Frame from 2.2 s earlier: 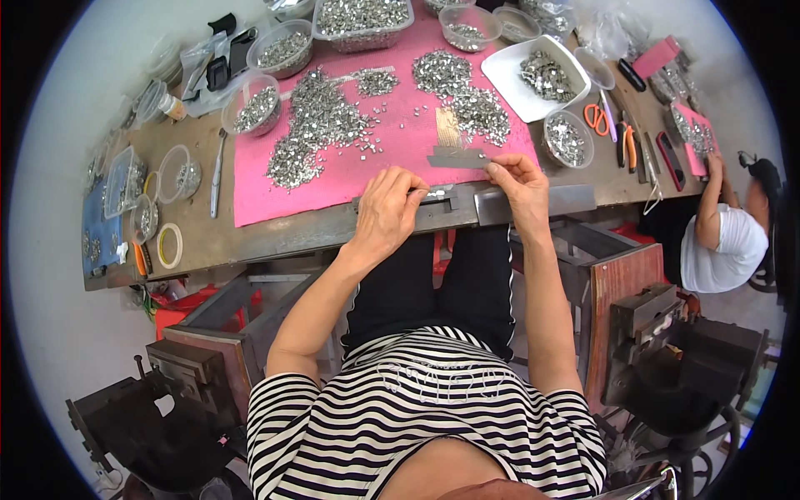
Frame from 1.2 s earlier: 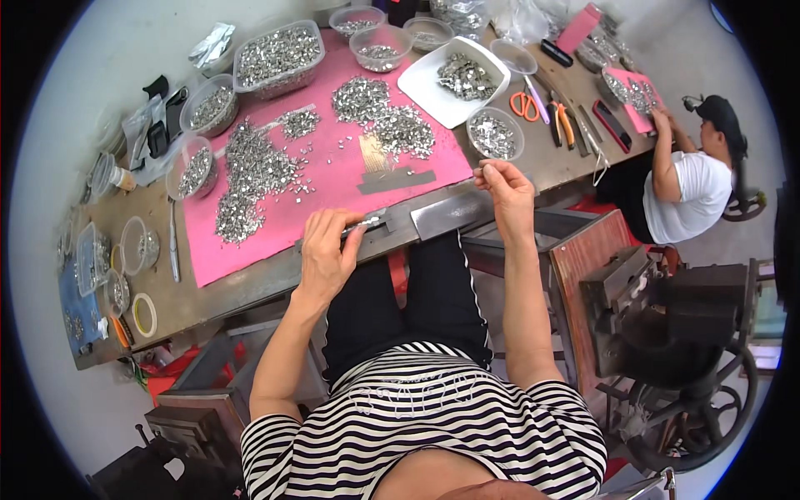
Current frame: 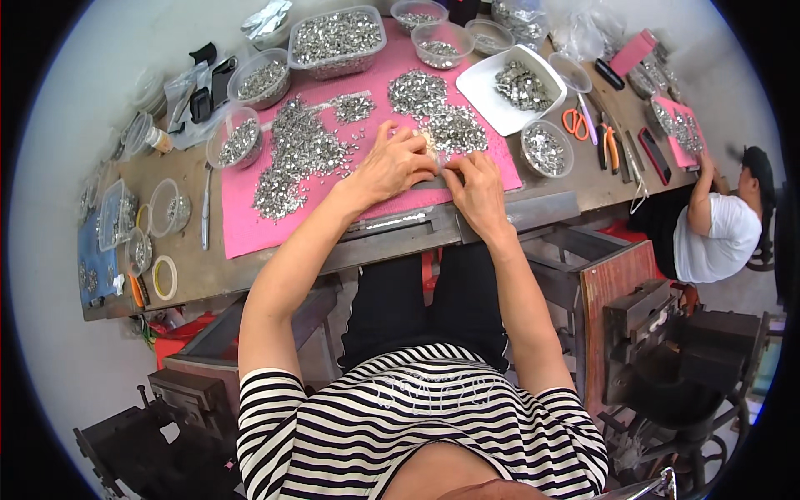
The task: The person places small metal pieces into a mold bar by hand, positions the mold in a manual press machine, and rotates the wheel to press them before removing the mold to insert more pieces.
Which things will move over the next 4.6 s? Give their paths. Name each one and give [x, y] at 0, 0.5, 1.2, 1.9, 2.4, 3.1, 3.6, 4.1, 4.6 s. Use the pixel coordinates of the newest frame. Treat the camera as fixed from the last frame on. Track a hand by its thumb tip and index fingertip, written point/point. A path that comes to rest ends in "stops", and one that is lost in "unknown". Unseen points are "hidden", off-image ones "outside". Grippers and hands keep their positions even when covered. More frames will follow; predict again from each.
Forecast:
left hand: [426, 179]/[432, 171] [430, 179]/[432, 170] [400, 183]/[403, 177] [391, 226]/[392, 216] [390, 225]/[392, 214] [416, 226]/[412, 207] [406, 227]/[400, 195] stops
right hand: [447, 173]/[450, 168] [450, 172]/[453, 171] [427, 212]/[429, 208] [426, 218]/[424, 210] [440, 175]/[443, 170] [439, 198]/[438, 195] [422, 210]/[423, 207] [424, 212]/[424, 207] [433, 210]/[424, 200]

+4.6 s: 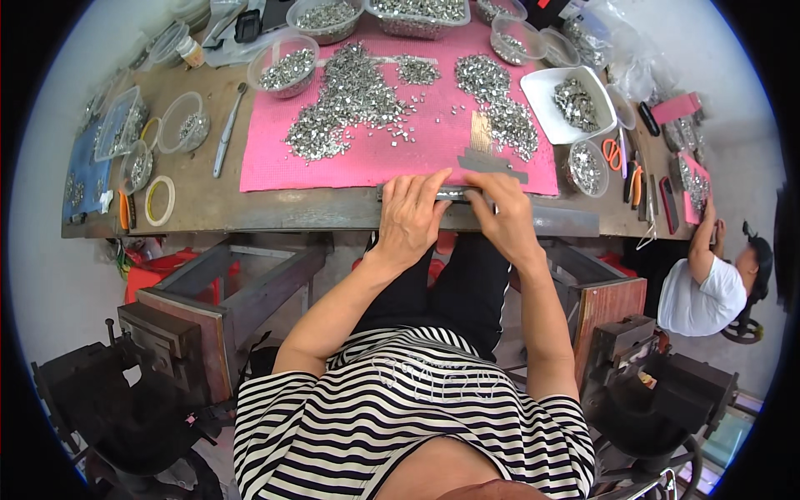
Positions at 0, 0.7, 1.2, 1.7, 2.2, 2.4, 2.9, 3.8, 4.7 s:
left hand: [443, 203]/[447, 168] [368, 101]/[369, 79] [351, 87]/[355, 81] [407, 147]/[411, 141] [380, 163]/[384, 157] [374, 161]/[374, 155] [382, 167]/[381, 160] [412, 194]/[411, 188] [411, 193]/[412, 188]
right hand: [473, 194]/[468, 182] [497, 196]/[492, 186] [504, 190]/[496, 189] [455, 163]/[452, 157] [424, 147]/[428, 142] [433, 154]/[437, 150] [430, 191]/[431, 185] [435, 180]/[432, 170] [430, 155]/[430, 148]

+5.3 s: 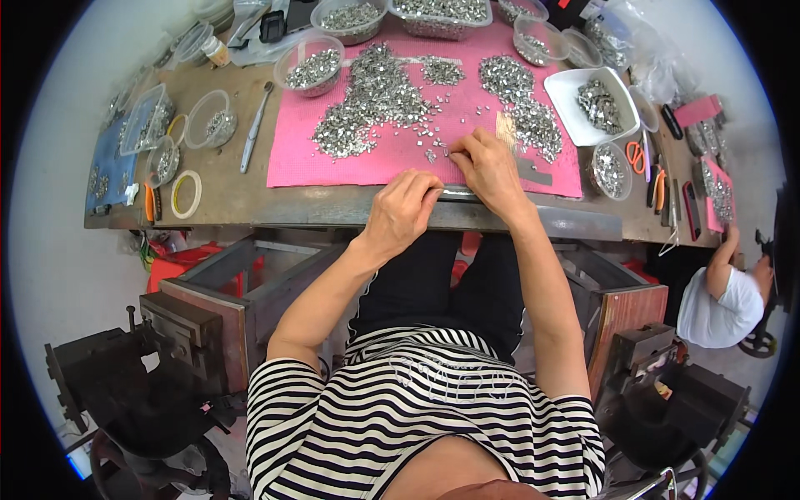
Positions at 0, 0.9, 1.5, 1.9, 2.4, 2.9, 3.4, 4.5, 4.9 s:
left hand: [435, 190]/[434, 184] [428, 157]/[426, 145] [416, 153]/[413, 149] [413, 156]/[409, 153] [446, 188]/[446, 183] [451, 195]/[449, 188] [453, 193]/[452, 186] [427, 159]/[427, 155] [416, 160]/[414, 154]
right hand: [454, 153]/[458, 148] [459, 161]/[462, 155] [457, 188]/[458, 184] [459, 164]/[455, 157] [468, 171]/[472, 167] [470, 189]/[473, 183] [470, 188]/[472, 183] [449, 145]/[453, 142] [440, 147]/[450, 142]

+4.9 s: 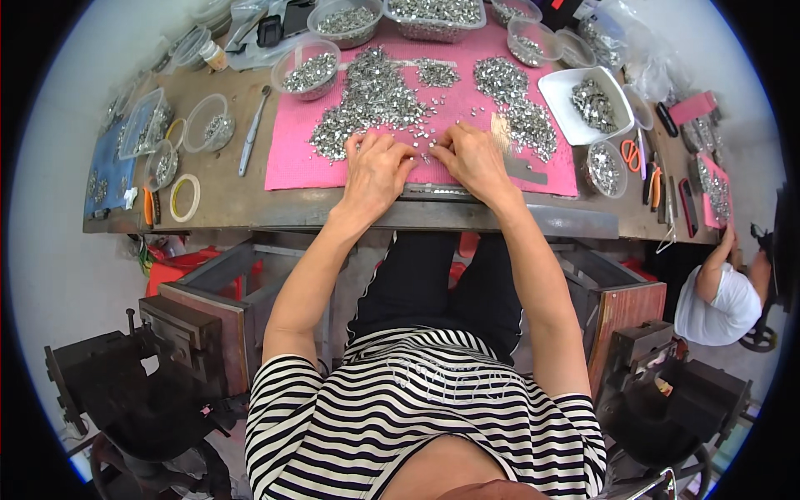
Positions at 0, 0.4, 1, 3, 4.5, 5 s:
left hand: [413, 162]/[412, 156] [413, 161]/[410, 158] [453, 187]/[452, 182] unknown
right hand: [437, 149]/[447, 144] [458, 156]/[464, 154] [472, 191]/[474, 186] outside [611, 496]/[616, 490] outside/[616, 491]

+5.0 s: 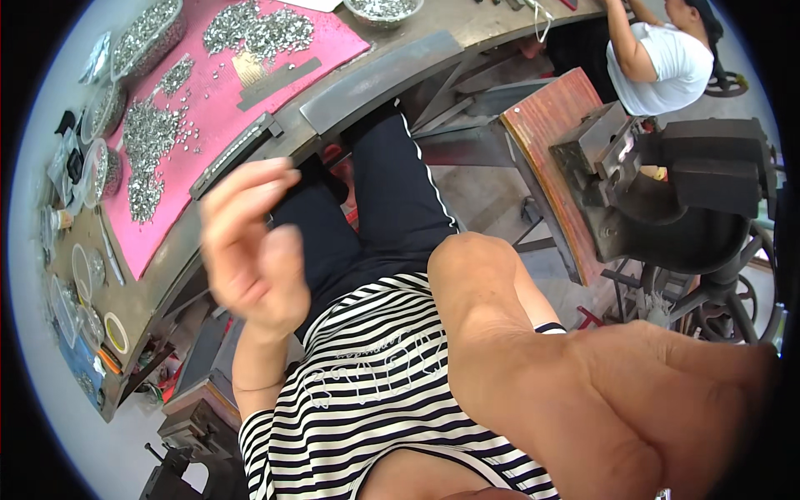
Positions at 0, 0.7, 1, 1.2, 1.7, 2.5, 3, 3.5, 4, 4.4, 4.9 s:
dark metal mold bar: [234, 155] [234, 155] [234, 155] [234, 155] [234, 155] [234, 155] [234, 155] [255, 147] [592, 149] [607, 152] [615, 155]
left hand: [288, 225]/[264, 183] [363, 178]/[366, 156] [462, 223]/[457, 209] [427, 208]/[431, 189] [402, 251]/[399, 230] [231, 247]/[226, 241] [335, 251]/[328, 235] [232, 188]/[219, 170] [553, 109]/[569, 92] [603, 127]/[613, 124] [603, 151]/[602, 137]
right hand: outside/[599, 499] [676, 410]/[689, 394] [693, 344]/[713, 288] [687, 341]/[698, 293] [666, 218]/[603, 165] [412, 153]/[405, 141] [364, 219]/[362, 212] [306, 149]/[289, 111] [582, 197]/[606, 192] [563, 164]/[594, 185] [597, 167]/[597, 182]

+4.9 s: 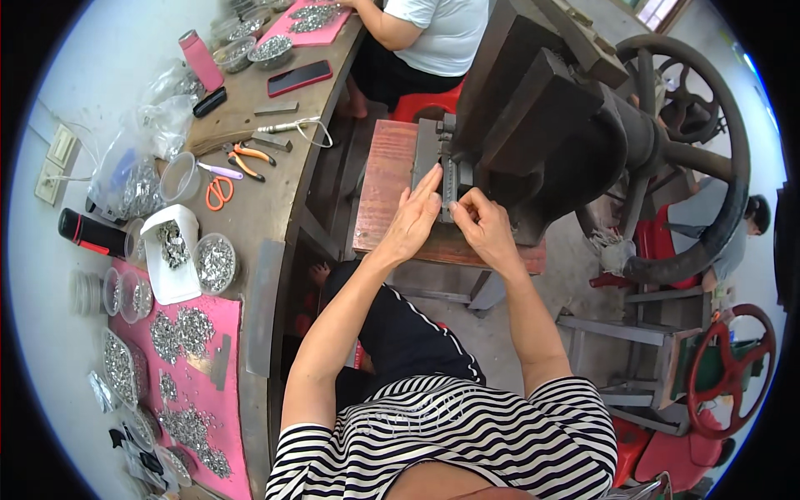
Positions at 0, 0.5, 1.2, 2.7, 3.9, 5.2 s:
dark metal mold bar: [449, 185] [446, 186] [454, 180] [453, 175] [448, 173] [375, 246]
large black press handwheel: [660, 152] [660, 152] [659, 153] [662, 157] [658, 155] [661, 232]
left hand: [436, 195]/[436, 168] [451, 218]/[435, 174] [469, 225]/[447, 167] [469, 191]/[454, 161] [469, 212]/[447, 164] [384, 250]/[370, 236]
right hand: [449, 206]/[463, 211] [502, 221]/[514, 202] [714, 193]/[715, 197] [735, 129]/[730, 146] [732, 136]/[729, 147] [451, 242]/[443, 192]

